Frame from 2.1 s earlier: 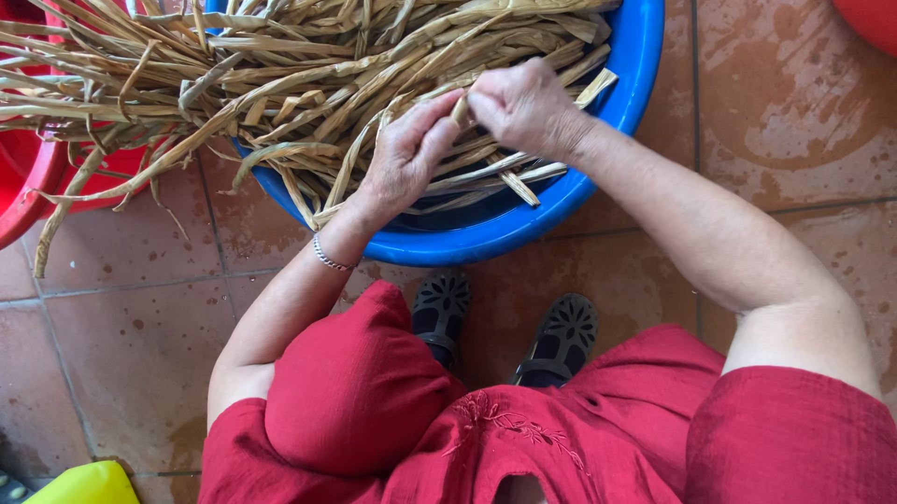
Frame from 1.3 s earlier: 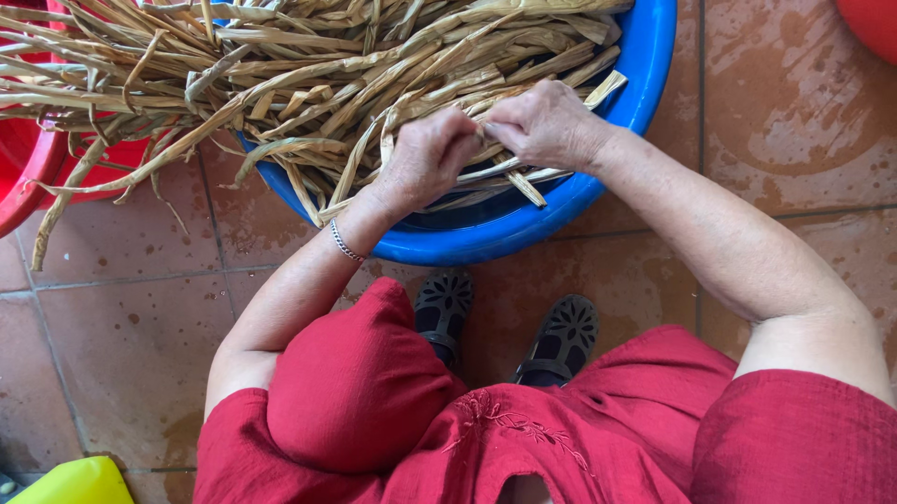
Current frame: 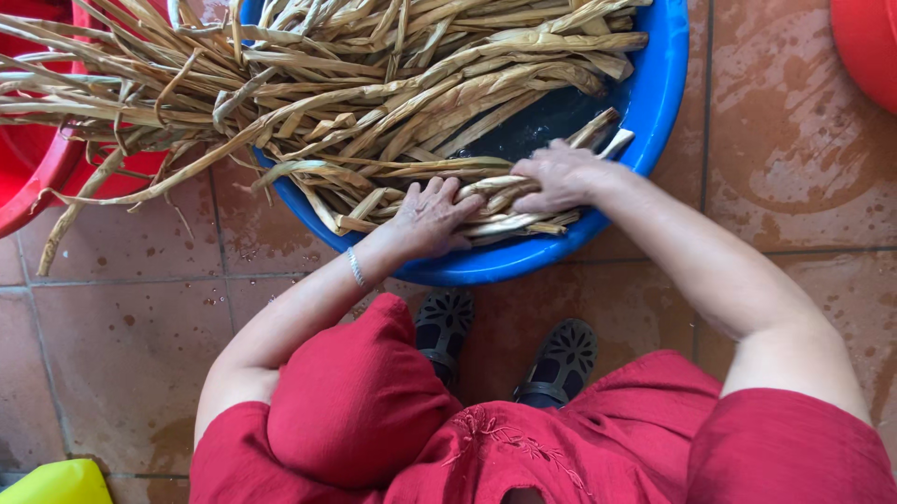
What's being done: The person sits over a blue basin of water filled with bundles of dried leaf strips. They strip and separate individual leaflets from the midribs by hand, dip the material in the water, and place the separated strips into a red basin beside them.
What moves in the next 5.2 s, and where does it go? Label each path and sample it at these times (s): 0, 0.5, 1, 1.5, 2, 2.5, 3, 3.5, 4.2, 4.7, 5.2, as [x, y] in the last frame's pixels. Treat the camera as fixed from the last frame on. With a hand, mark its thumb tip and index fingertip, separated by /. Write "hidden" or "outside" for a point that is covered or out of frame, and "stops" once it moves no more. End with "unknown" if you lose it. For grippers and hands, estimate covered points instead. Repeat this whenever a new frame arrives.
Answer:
dried tan leaf strip: hidden hidden [506, 172] [504, 156] [494, 152] [503, 184] [489, 175] [489, 201] [475, 180] [513, 161] hidden
left hand: [467, 237]/[481, 198] [475, 233]/[478, 210] [485, 196]/[482, 138] [456, 140]/[462, 129] [467, 153]/[461, 151] [479, 201]/[478, 199] [464, 182]/[457, 170] [480, 214]/[478, 184] [475, 180]/[471, 170] [436, 187]/[437, 178] [415, 189]/[418, 184]
right hand: [519, 207]/[512, 176] [538, 137]/[523, 122] [547, 172]/[525, 131] [555, 182]/[542, 181] [527, 166]/[518, 154] [527, 171]/[530, 175] [512, 184]/[518, 183] [503, 192]/[511, 197] [483, 177]/[494, 182] [605, 135]/[610, 137] [518, 186]/[505, 182]

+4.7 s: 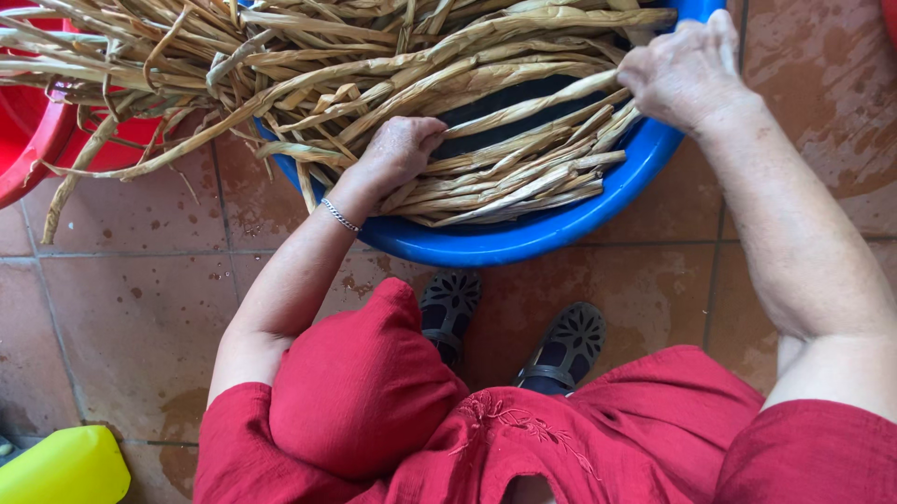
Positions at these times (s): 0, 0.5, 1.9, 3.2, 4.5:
dried tan leaf strip: hidden [470, 140] [503, 109] [504, 135] [498, 164]
left hand: [442, 139]/[444, 130] [421, 144]/[425, 139] [469, 119]/[470, 88] [490, 143]/[490, 140] [471, 176]/[464, 173]
right hand: [628, 77]/[633, 79] [531, 140]/[517, 136] [550, 114]/[537, 111] [523, 127]/[523, 127] [521, 157]/[513, 135]

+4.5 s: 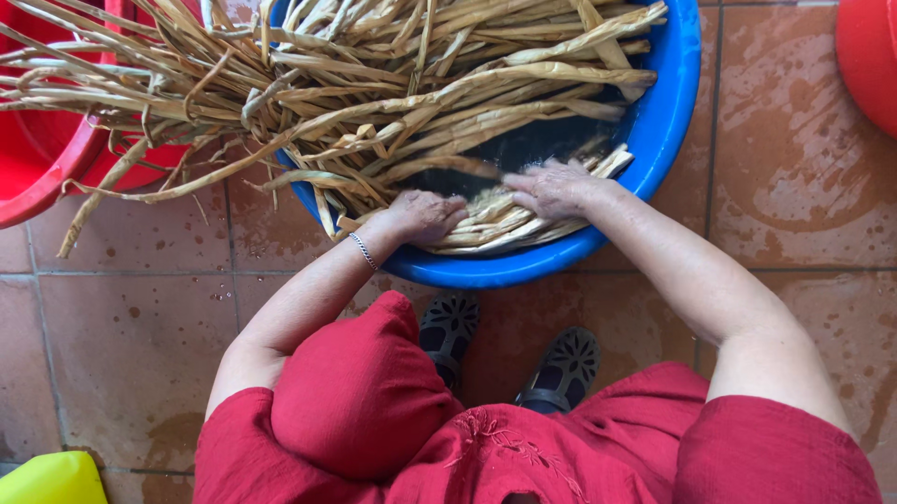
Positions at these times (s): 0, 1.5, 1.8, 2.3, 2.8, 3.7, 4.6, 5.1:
dried tan leaf strip: hidden [473, 153] [473, 153] [504, 145] [514, 158] [503, 170] [495, 180] [494, 182]
left hand: [465, 216]/[458, 213] [454, 183]/[450, 176] [463, 232]/[463, 228] [463, 176]/[461, 143] [476, 160]/[480, 140] [477, 162]/[472, 151] [474, 179]/[472, 173] [461, 190]/[478, 161]
right hand: [511, 200]/[504, 180] [532, 161]/[535, 156] [540, 155]/[542, 143] [545, 155]/[546, 137] [550, 173]/[544, 154] [522, 179]/[523, 178] [511, 185]/[509, 169] [507, 194]/[495, 196]

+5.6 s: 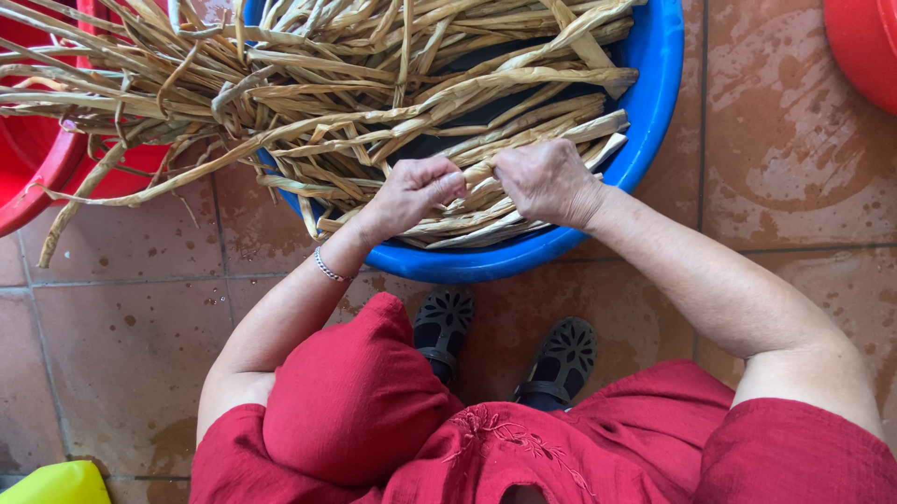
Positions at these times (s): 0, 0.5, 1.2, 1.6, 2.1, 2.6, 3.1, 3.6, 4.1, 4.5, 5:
dried tan leaf strip: [478, 172] [471, 176] [469, 182] [507, 153] hidden hidden hidden hidden hidden hidden hidden
dried tan leaf strip: hidden hidden hidden hidden hidden [506, 126] [494, 152] [508, 179] [517, 164] [524, 183] [520, 194]
left hand: [460, 179]/[459, 193] [462, 185]/[463, 165] [464, 181]/[456, 179] [471, 205]/[474, 162] [473, 234]/[459, 217] [470, 200]/[459, 186] [448, 177]/[449, 152] [458, 172]/[472, 152] [497, 190]/[486, 174] [485, 183]/[488, 169] [483, 211]/[481, 175]
right hand: [502, 172]/[507, 175] [485, 177]/[487, 175] [476, 188]/[476, 183] [547, 153]/[541, 143] [527, 134]/[530, 128] [557, 118]/[558, 110] [541, 165]/[536, 139] [550, 201]/[534, 205] [556, 182]/[550, 168] [559, 193]/[557, 199] [549, 184]/[553, 187]

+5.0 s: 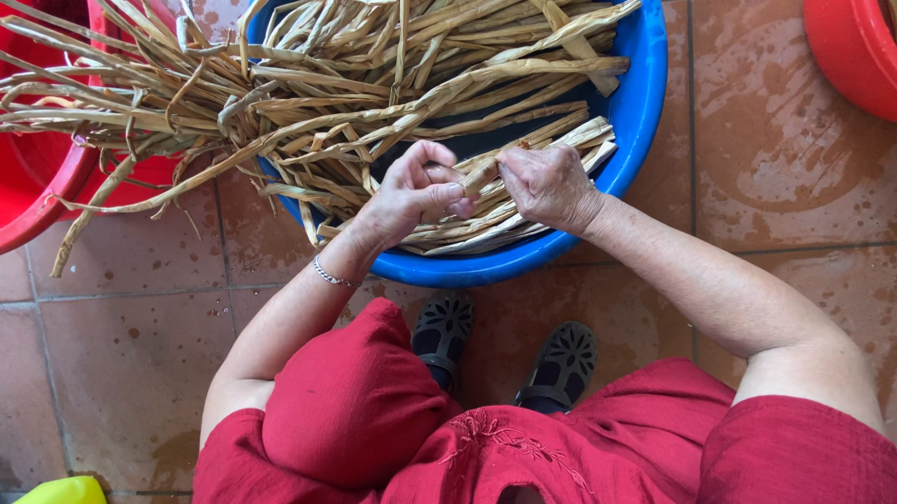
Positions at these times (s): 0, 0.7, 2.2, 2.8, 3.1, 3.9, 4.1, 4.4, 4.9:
dried tan leaf strip: hidden hidden [468, 146] [448, 143] [462, 152] [452, 161] [450, 165] [479, 131] [466, 145]
left hand: [454, 186]/[453, 162] [472, 183]/[467, 146] [428, 136]/[435, 119] [430, 155]/[420, 131] [439, 155]/[433, 150] [450, 171]/[448, 144] [447, 160]/[442, 154] [424, 175]/[416, 149] [435, 158]/[435, 137]
right hand: [502, 168]/[506, 170] [481, 158]/[487, 157] [498, 169]/[484, 162] [475, 156]/[480, 152] [482, 157]/[488, 156] [462, 155]/[472, 160] [461, 165]/[469, 168] [529, 107]/[537, 114] [494, 150]/[486, 142]

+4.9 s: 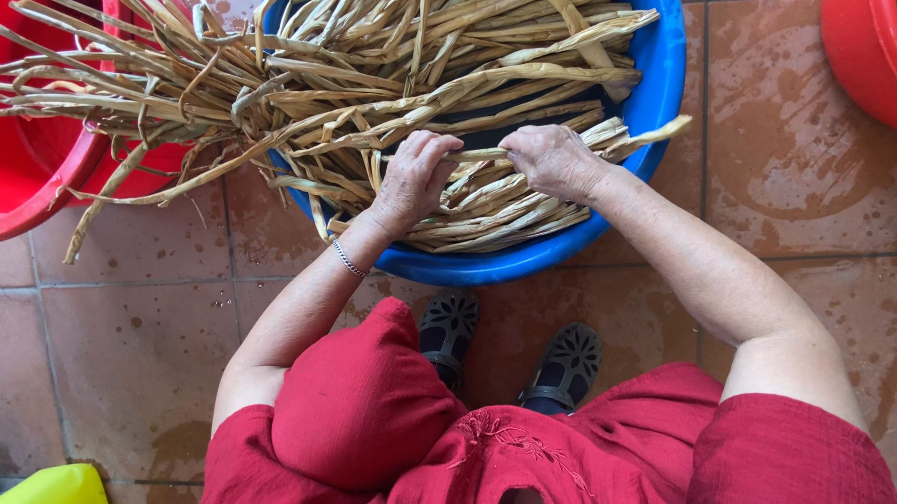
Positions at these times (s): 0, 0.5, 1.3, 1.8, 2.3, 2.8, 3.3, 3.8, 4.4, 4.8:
dried tan leaf strip: [484, 154] [478, 166] [478, 174] [471, 176] [465, 186] [470, 198] hidden hidden hidden hidden
dried tan leaf strip: hidden hidden hidden hidden hidden [492, 138] [482, 137] [484, 159] [497, 155] [493, 142]
left hand: [453, 166]/[455, 146] [466, 178]/[463, 182] [463, 189]/[466, 155] [466, 184]/[466, 166] [459, 183]/[450, 181] [419, 202]/[424, 204] [432, 199]/[436, 189] [448, 167]/[445, 171] [469, 170]/[471, 151] [446, 159]/[460, 114]
right hand: [509, 159]/[502, 150] [497, 160]/[494, 157] [489, 170]/[489, 168] [478, 171]/[470, 170] [470, 185]/[467, 182] [498, 192]/[487, 172] [530, 130]/[525, 122] [517, 154]/[521, 149] [534, 171]/[532, 141] [540, 158]/[528, 138]

